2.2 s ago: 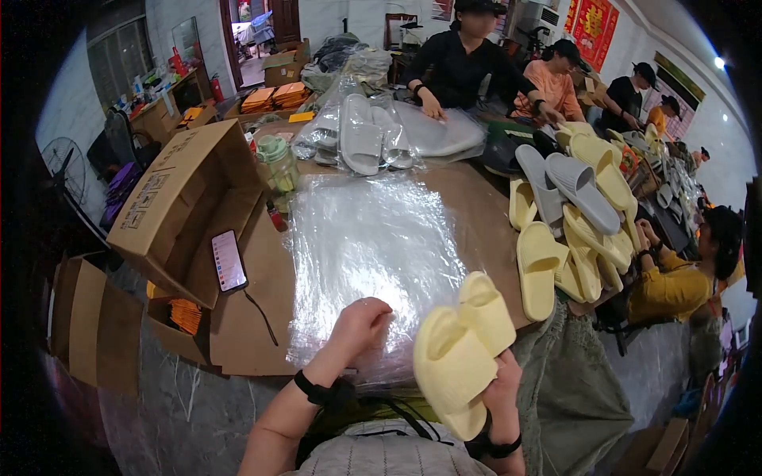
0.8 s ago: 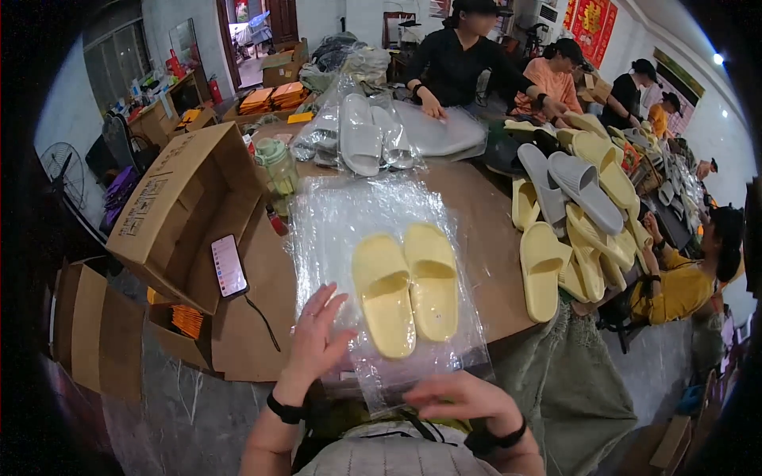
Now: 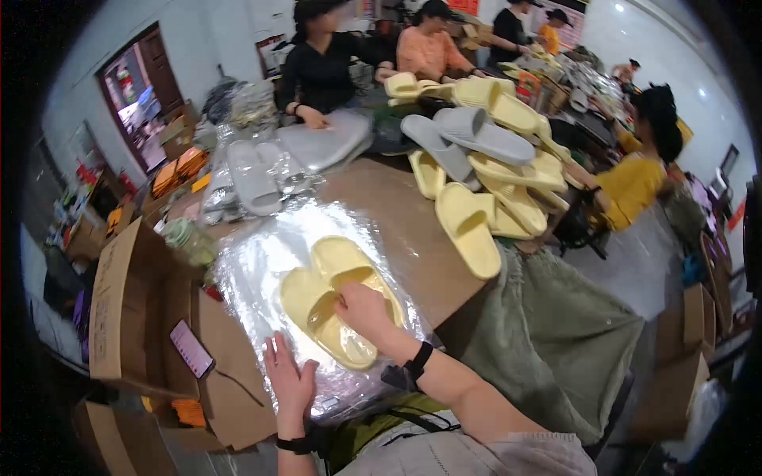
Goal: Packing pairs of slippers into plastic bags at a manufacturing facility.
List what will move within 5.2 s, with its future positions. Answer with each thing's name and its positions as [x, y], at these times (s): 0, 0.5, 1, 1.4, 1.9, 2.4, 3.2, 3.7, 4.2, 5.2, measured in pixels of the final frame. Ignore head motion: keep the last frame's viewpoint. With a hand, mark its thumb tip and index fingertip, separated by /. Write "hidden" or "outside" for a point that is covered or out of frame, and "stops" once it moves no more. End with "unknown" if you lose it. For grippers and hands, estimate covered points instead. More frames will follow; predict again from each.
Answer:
pair of yellow slippers: [341, 300] [512, 317] [496, 342] hidden hidden hidden hidden hidden hidden hidden
clear plastic bag: [345, 303] [511, 323] [496, 342] hidden hidden hidden hidden hidden hidden hidden
yellow slipper: [468, 228] [468, 228] [468, 228] [468, 228] [451, 233] [389, 252] [394, 258] [322, 318] [313, 340] [401, 309]
yellow slipper: hidden hidden hidden hidden [495, 227] [495, 227] [441, 211] [365, 241] [347, 287] [439, 256]
left hand: [312, 365]/[278, 336] [306, 365]/[275, 335] [295, 368]/[263, 341] [309, 360]/[276, 334] [315, 363]/[277, 336] [318, 362]/[279, 335] [319, 362]/[280, 337] [321, 358]/[283, 335] [319, 360]/[282, 336] [338, 369]/[295, 334]
right hand: [339, 300]/[347, 297] [517, 319]/[517, 309] [496, 351]/[489, 354] [507, 265]/[510, 259] [462, 225]/[476, 204] [401, 251]/[405, 217] [411, 233]/[410, 222] [355, 275]/[339, 260] [333, 318]/[337, 295] [432, 293]/[436, 289]

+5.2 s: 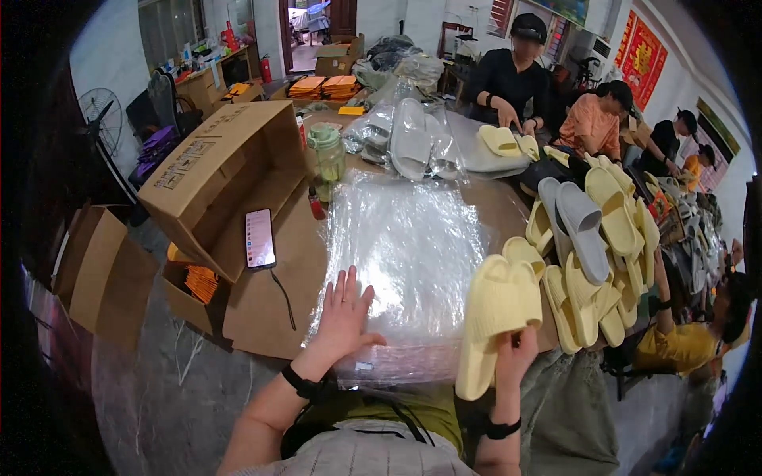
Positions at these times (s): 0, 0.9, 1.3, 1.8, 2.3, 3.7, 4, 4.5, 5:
yellow slipper: [485, 326] [474, 364] [449, 372] [423, 398] [419, 370] [410, 288] stops
yellow slipper: [522, 303] [511, 325] [492, 331] [452, 351] [466, 340] [454, 284] stops
clear plastic bag: [402, 276] [403, 279] [400, 278] [404, 279] [411, 305] [431, 286] stops
left hand: [384, 341]/[369, 288] [384, 343]/[386, 323] [399, 351]/[395, 317] [398, 318]/[399, 311] [421, 362]/[435, 351] [381, 338]/[376, 302] stops
right hand: [505, 329]/[510, 328] [493, 361]/[503, 347] [476, 371]/[480, 355] [455, 389]/[457, 370] [445, 365]/[453, 359] [423, 307]/[433, 300] stops

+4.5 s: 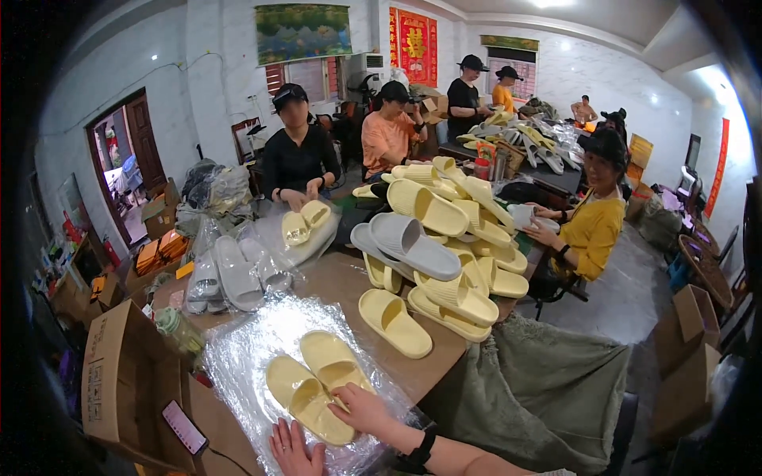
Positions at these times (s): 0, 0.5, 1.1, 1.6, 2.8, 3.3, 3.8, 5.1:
yellow slipper: [306, 399] [306, 399] [306, 399] [310, 399] [517, 397] hidden hidden hidden
yellow slipper: [338, 371] [338, 371] [338, 371] [343, 370] [534, 391] hidden hidden hidden
clear plastic bag: [324, 383] [324, 383] [324, 383] [328, 386] [525, 390] hidden hidden hidden
yellow slipper: [394, 322] [394, 322] [394, 322] [394, 322] [394, 322] [394, 322] [392, 323] [386, 349]
yellow slipper: [448, 317] [448, 317] [448, 317] [448, 317] [448, 317] [448, 317] [448, 317] [420, 339]
right hand: [331, 405]/[336, 393] [333, 405]/[338, 393] [332, 388]/[344, 378] [319, 386]/[333, 380] [531, 398]/[526, 398] [466, 351]/[468, 345] [408, 340]/[418, 324] [406, 338]/[418, 339]

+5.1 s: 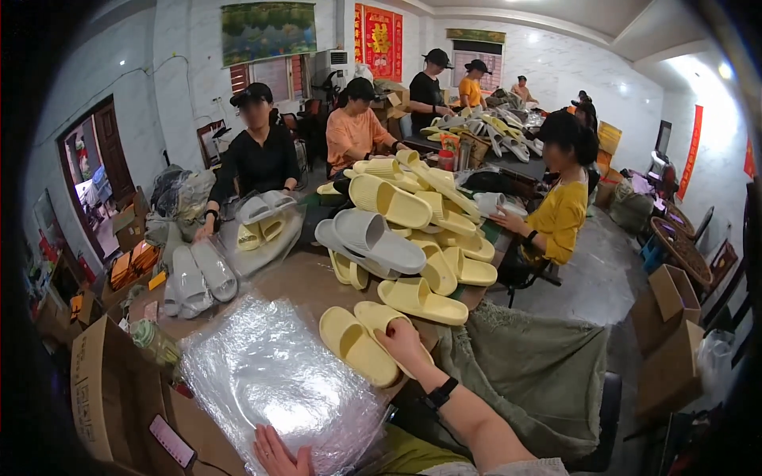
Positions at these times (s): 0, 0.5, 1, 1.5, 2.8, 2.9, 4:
yellow slipper: [357, 345] [354, 348] [349, 335] [299, 429] [399, 394] [401, 395] [376, 444]
yellow slipper: [391, 333] [386, 322] [388, 311] [320, 389] [406, 356] [407, 357] [387, 401]
left hand: [308, 450]/[267, 429] [306, 450]/[266, 429] [308, 449]/[269, 429] [305, 451]/[271, 432] [312, 436]/[294, 417] [316, 438]/[295, 417] [303, 425]/[301, 416]
right hand: [376, 333]/[388, 333] [358, 340]/[370, 330] [366, 329]/[375, 328] [302, 415]/[305, 407] [413, 383]/[413, 365] [415, 383]/[414, 365] [395, 433]/[388, 421]

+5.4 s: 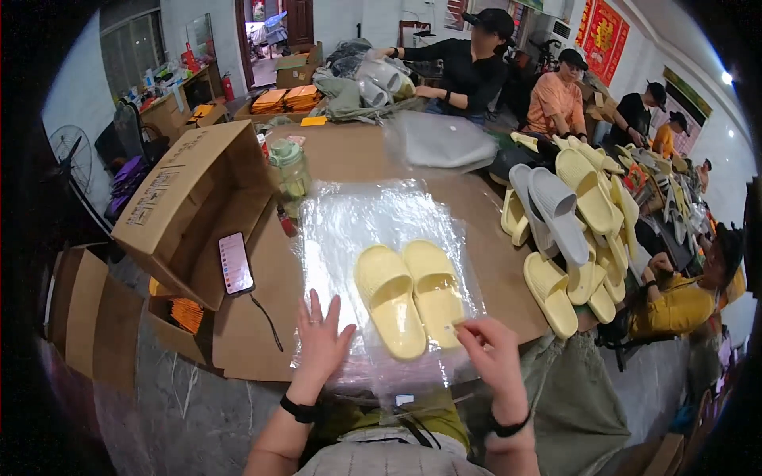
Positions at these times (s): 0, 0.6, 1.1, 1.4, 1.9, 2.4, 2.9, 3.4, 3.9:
yellow slipper: [389, 300] [386, 295] [500, 363] [571, 401] hidden hidden hidden hidden hidden
yellow slipper: [435, 293] [432, 281] [518, 346] [589, 396] hidden hidden hidden hidden hidden
clear plastic bag: [411, 309] [408, 299] [502, 360] [580, 398] hidden hidden hidden hidden hidden
clear plastic bag: hidden hidden hidden hidden [482, 278] [477, 245] [525, 221] [567, 244] [427, 313]
left hand: [353, 328]/[335, 298] [354, 333]/[336, 304] [342, 332]/[330, 302] [340, 329]/[330, 300] [342, 332]/[330, 303] [347, 337]/[334, 306] [352, 336]/[337, 304] [349, 339]/[311, 288] [326, 345]/[335, 328]
right hand: [458, 337]/[461, 332] [405, 289]/[416, 292] [512, 372]/[515, 370] [581, 411]/[580, 417] [530, 338]/[540, 331] [487, 257]/[499, 256] [531, 224]/[533, 218] [608, 287]/[593, 253] [501, 271]/[494, 238]

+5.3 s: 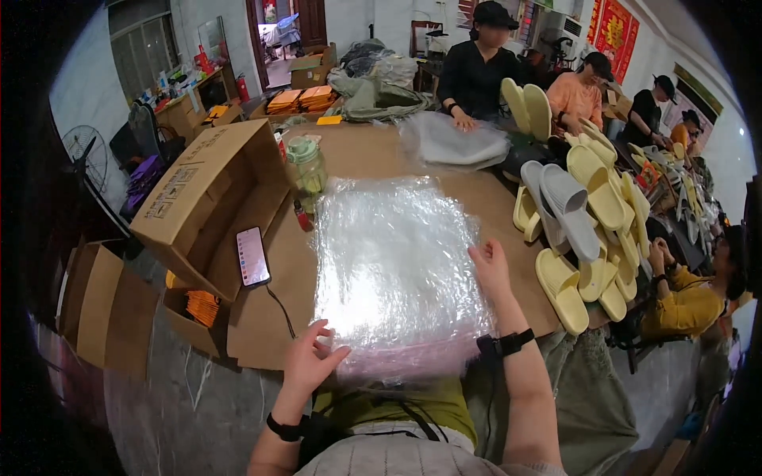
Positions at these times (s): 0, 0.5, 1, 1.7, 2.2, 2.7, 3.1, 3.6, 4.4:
yellow slipper: [561, 290] [561, 290] [561, 290] [578, 287] [533, 299] [529, 296] [524, 298] [523, 313] [471, 368]
yellow slipper: [591, 274] [591, 274] [591, 274] [591, 274] [591, 274] [591, 274] [566, 299] [554, 304] [499, 323]
left hand: [341, 345]/[327, 326] [331, 317]/[306, 293] [352, 342]/[318, 307] [370, 346]/[368, 322] [367, 345]/[366, 322] [369, 344]/[368, 321] [368, 344]/[367, 321] [382, 358]/[374, 322] [390, 333]/[383, 320]
right hand: [469, 250]/[485, 239] [454, 304]/[468, 293] [454, 282]/[479, 273] [538, 283]/[557, 276] [500, 296]/[511, 296] [501, 306]/[517, 297] [536, 305]/[554, 303] [544, 311]/[549, 308] [490, 359]/[505, 332]

